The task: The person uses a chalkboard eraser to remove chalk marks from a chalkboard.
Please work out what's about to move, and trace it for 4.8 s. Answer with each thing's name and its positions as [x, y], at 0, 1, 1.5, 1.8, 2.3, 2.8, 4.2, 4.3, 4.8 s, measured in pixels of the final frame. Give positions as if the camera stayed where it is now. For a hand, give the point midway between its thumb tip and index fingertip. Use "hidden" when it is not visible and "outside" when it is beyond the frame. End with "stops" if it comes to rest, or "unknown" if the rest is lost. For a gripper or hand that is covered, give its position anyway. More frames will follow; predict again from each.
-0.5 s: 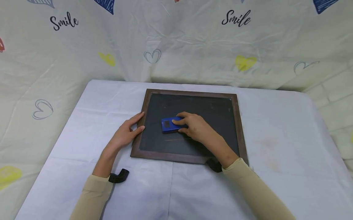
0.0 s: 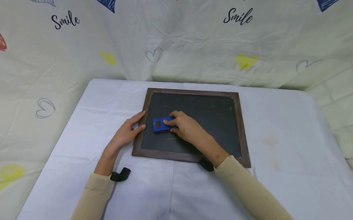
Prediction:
blue chalkboard eraser: [165, 125] [196, 120] [213, 121] [221, 121] [222, 121] [221, 121] [222, 136] stops
right hand: [172, 126] [203, 123] [221, 123] [229, 124] [229, 124] [228, 124] [230, 139] stops

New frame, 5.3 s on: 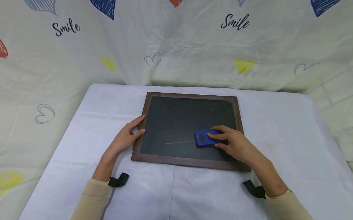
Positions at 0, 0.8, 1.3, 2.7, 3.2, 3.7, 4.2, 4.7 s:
blue chalkboard eraser: [208, 138] [181, 139] [163, 140] [183, 123] [214, 116] [230, 110] [252, 117] [271, 132]
right hand: [217, 141] [189, 140] [170, 141] [188, 125] [220, 119] [236, 111] [258, 116] [277, 131]

